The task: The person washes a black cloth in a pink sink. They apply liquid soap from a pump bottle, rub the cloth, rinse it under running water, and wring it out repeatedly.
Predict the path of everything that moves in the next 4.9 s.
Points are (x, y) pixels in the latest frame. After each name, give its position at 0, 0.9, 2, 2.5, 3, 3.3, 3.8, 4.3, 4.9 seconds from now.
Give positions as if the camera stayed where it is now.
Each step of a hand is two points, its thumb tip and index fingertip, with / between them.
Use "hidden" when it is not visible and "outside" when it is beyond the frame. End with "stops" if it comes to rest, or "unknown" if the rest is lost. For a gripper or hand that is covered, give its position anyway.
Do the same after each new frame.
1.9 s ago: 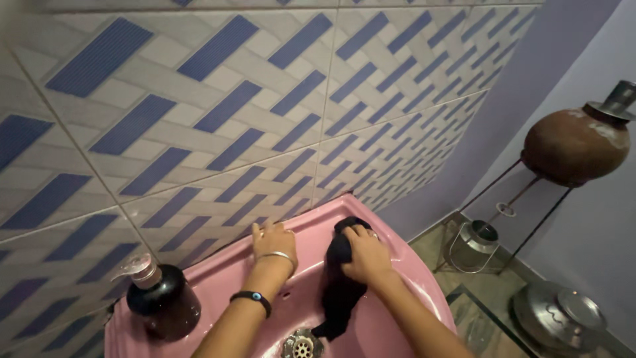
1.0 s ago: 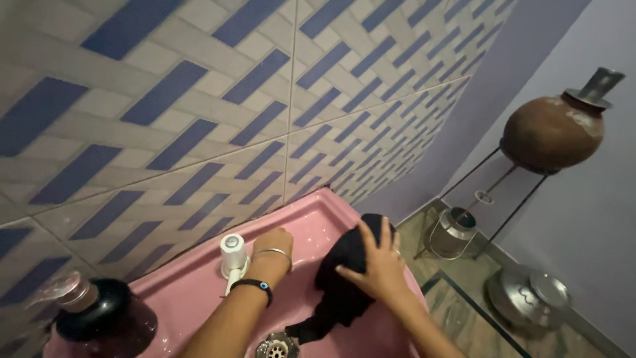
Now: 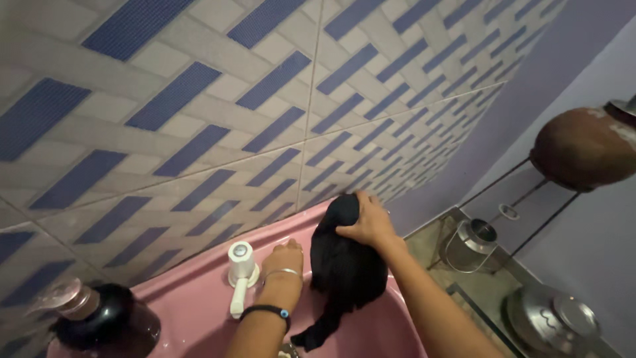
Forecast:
black cloth: (346, 266) (359, 292) (376, 308) outside outside outside (194, 354) (197, 314) (184, 321)
dark soap pump bottle: (104, 318) (104, 318) (104, 318) (104, 318) (104, 318) (104, 318) (141, 286) (115, 287) (11, 326)
left hand: (297, 260)/(294, 243) (299, 280)/(296, 252) (309, 302)/(316, 278) outside outside outside (163, 314)/(104, 273) (137, 314)/(82, 273) (43, 350)/outside
right hand: (340, 231)/(357, 190) (365, 273)/(393, 231) (385, 305)/(405, 253) outside/(405, 315) outside outside (206, 344)/(229, 316) (178, 293)/(202, 242) (153, 342)/(138, 292)

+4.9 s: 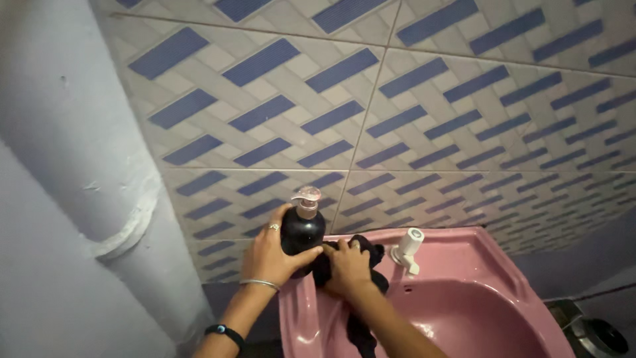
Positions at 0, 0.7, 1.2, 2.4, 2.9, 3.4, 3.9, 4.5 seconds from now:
black cloth: (353, 278) (351, 314) (296, 273) (307, 327) (369, 297) (353, 295) (358, 296) (345, 302)
dark soap pump bottle: (302, 231) (286, 230) (256, 215) (273, 234) (317, 233) (325, 233) (330, 237) (335, 240)
left hand: (319, 251)/(288, 205) (304, 248)/(270, 200) (278, 232)/(237, 188) (296, 250)/(255, 206) (338, 247)/(298, 204) (345, 248)/(303, 210) (349, 253)/(309, 212) (349, 262)/(319, 218)
right hand: (329, 285)/(325, 246) (356, 295)/(349, 270) (285, 307)/(283, 265) (327, 340)/(321, 312) (372, 284)/(396, 251) (320, 289)/(334, 247) (334, 273)/(361, 246) (328, 309)/(351, 271)

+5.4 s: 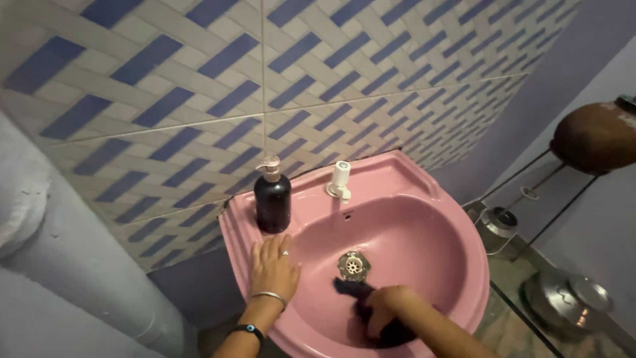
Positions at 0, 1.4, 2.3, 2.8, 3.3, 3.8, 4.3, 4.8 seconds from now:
black cloth: (380, 314) (419, 239) (309, 290) (370, 239) (305, 255) (350, 298) (373, 306) (340, 282)
left hand: (299, 265)/(287, 235) (288, 271)/(281, 243) (291, 242)/(280, 253) (287, 255)/(285, 251) (278, 252)/(280, 250) (280, 257)/(285, 246) (285, 246)/(289, 244) (282, 245)/(285, 245)
right hand: (375, 338)/(371, 327) (412, 271)/(402, 240) (303, 241)/(301, 261) (406, 204)/(382, 220) (305, 231)/(317, 240) (358, 332)/(343, 299) (355, 328)/(354, 304) (359, 240)/(349, 241)

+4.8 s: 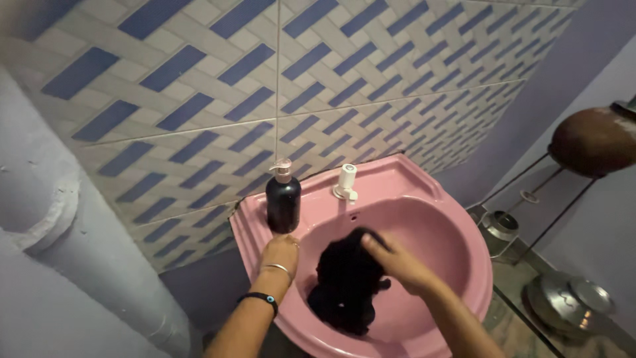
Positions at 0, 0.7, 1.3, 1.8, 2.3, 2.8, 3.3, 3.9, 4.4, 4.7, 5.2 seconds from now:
black cloth: (348, 280) (346, 298) (372, 245) (396, 243) (420, 229) (434, 241) (398, 268) (294, 290) (313, 302) (340, 341) (445, 329)
left hand: (289, 247)/(293, 247) (286, 251)/(291, 250) (357, 256)/(349, 212) (377, 202)/(393, 178) (412, 173)/(437, 152) (364, 250)/(361, 221) (307, 262)/(303, 244) (251, 285)/(264, 270) (266, 279)/(264, 249) (318, 278)/(312, 255) (333, 291)/(328, 276)
right hand: (366, 239)/(356, 241) (339, 306)/(356, 276) (398, 232)/(395, 224) (435, 241)/(425, 213) (412, 264)/(396, 238) (460, 224)/(440, 210) (398, 228)/(397, 210) (278, 268)/(321, 243) (268, 311)/(298, 262) outside/(320, 307) outside/(427, 314)

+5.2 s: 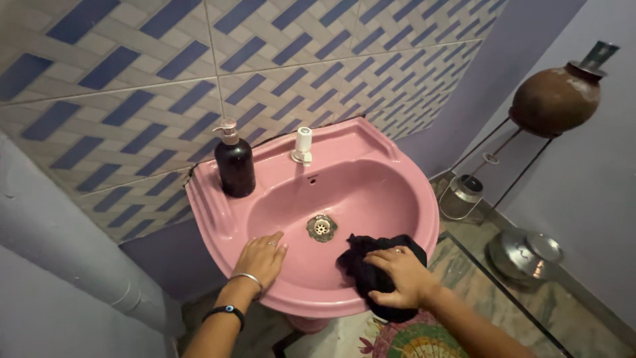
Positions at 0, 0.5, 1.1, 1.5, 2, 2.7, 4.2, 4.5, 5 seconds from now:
black cloth: (383, 271) (313, 288) (392, 269) (415, 220) (401, 263) (400, 198) (386, 170) (369, 161) (379, 171)
left hand: (283, 246)/(280, 233) (286, 248)/(282, 240) (282, 271)/(277, 257) (302, 272)/(298, 251) (365, 253)/(364, 238) (368, 209)/(366, 192) (344, 178)/(348, 160) stops
right hand: (376, 299)/(368, 260) (271, 297)/(290, 267) (402, 300)/(386, 262) (425, 243)/(417, 219) (417, 299)/(399, 269) (429, 197)/(433, 172) (378, 153)/(393, 130) (359, 136)/(370, 115) (389, 167)/(408, 146)

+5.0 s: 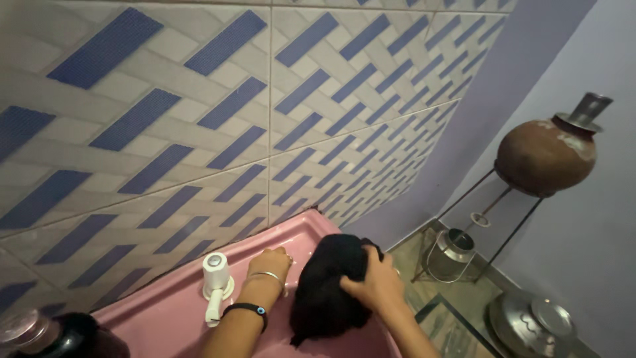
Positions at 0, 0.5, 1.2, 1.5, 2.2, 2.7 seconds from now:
black cloth: (330, 286) (333, 289) (316, 273) (287, 293) (267, 304) (283, 289)
left hand: (280, 293)/(287, 268) (282, 297)/(289, 266) (258, 244)/(263, 242) (236, 259)/(240, 252) (232, 266)/(234, 258) (233, 272)/(234, 262)
right hand: (343, 281)/(368, 246) (337, 273)/(360, 236) (307, 251)/(309, 225) (263, 275)/(267, 250) (251, 283)/(252, 260) (290, 262)/(299, 246)

